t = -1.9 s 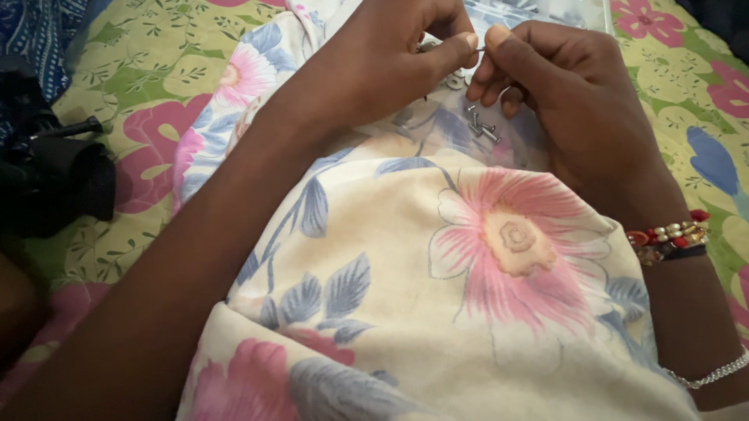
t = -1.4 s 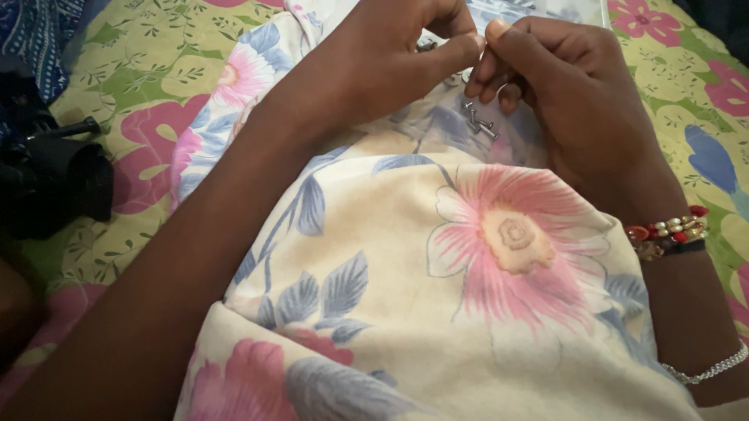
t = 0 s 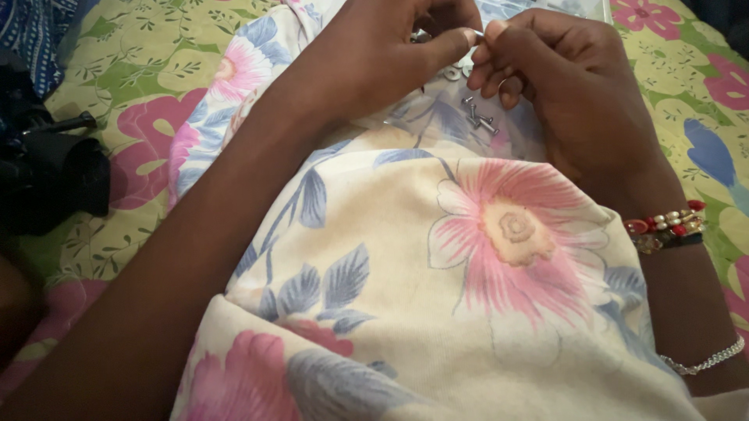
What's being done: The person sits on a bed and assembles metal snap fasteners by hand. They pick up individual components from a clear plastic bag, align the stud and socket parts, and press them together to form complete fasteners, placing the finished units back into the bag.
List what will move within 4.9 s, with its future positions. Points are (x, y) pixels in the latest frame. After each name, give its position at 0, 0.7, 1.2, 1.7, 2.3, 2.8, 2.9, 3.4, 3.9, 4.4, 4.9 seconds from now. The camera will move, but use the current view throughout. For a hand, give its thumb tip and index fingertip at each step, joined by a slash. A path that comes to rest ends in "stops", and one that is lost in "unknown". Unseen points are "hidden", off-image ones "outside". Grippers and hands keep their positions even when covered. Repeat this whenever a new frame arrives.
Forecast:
small metal screw: hidden hidden hidden hidden hidden (452, 57) (452, 57) (446, 54) (452, 16) hidden hidden
left hand: (469, 43)/(468, 40) (441, 32)/(446, 29) (440, 28)/(448, 22) (437, 35)/(447, 25) (422, 15)/outside (444, 61)/(440, 22) (436, 64)/(435, 42) (446, 48)/(434, 42) (450, 4)/outside outside outside
right hand: (503, 30)/(479, 61) (502, 49)/(486, 63) (510, 48)/(502, 46) (536, 63)/(528, 56) (520, 78)/(515, 47) (511, 79)/(495, 65) (511, 81)/(494, 66) (513, 79)/(495, 64) (498, 39)/(508, 13) (464, 61)/(462, 45) (400, 81)/(394, 25)

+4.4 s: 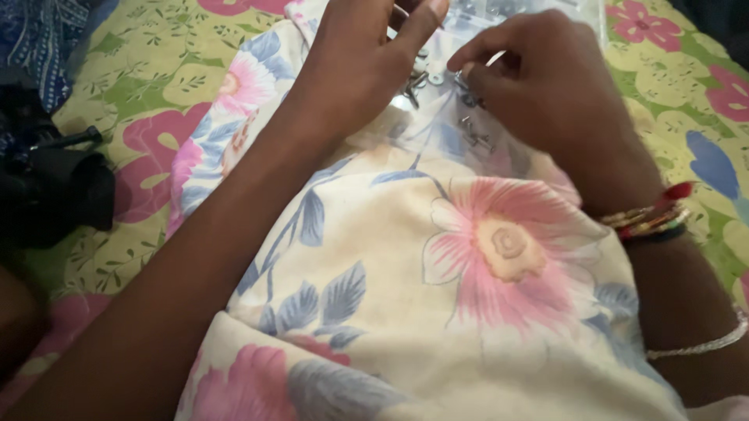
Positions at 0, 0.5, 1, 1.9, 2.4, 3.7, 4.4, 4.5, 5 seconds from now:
left hand: (442, 2)/(431, 10) (391, 2)/(400, 14) outside/(397, 30) (417, 5)/(410, 29) (413, 12)/(412, 35) (416, 20)/(415, 41) stops
right hand: (460, 74)/(458, 58) (398, 94)/(391, 40) (557, 85)/(536, 76) (468, 132)/(492, 62) (463, 89)/(474, 45) (479, 64)/(473, 62) (506, 73)/(491, 69) (498, 90)/(494, 77) (464, 95)/(474, 63)

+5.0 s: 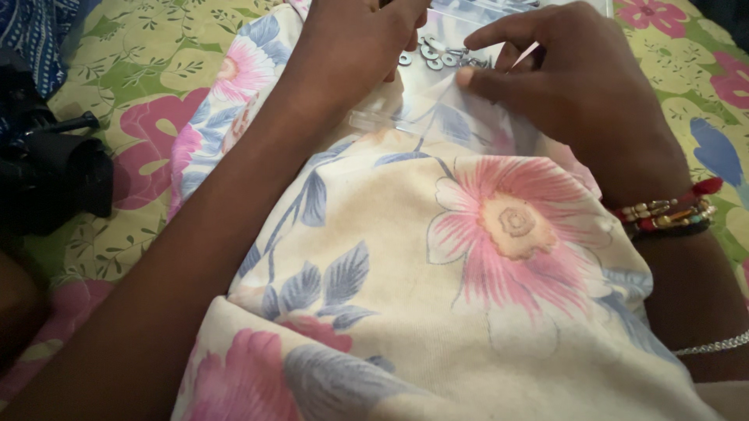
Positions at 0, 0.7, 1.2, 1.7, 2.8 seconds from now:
small metal washer: hidden (479, 74) hidden hidden (471, 32)
left hand: outside/(412, 29) outside/(422, 25) outside/(426, 24) outside/(431, 25) (461, 50)/(453, 32)
right hand: (465, 80)/(475, 48) (491, 73)/(495, 65) (484, 64)/(493, 63) (547, 20)/(533, 29) (489, 36)/(469, 31)

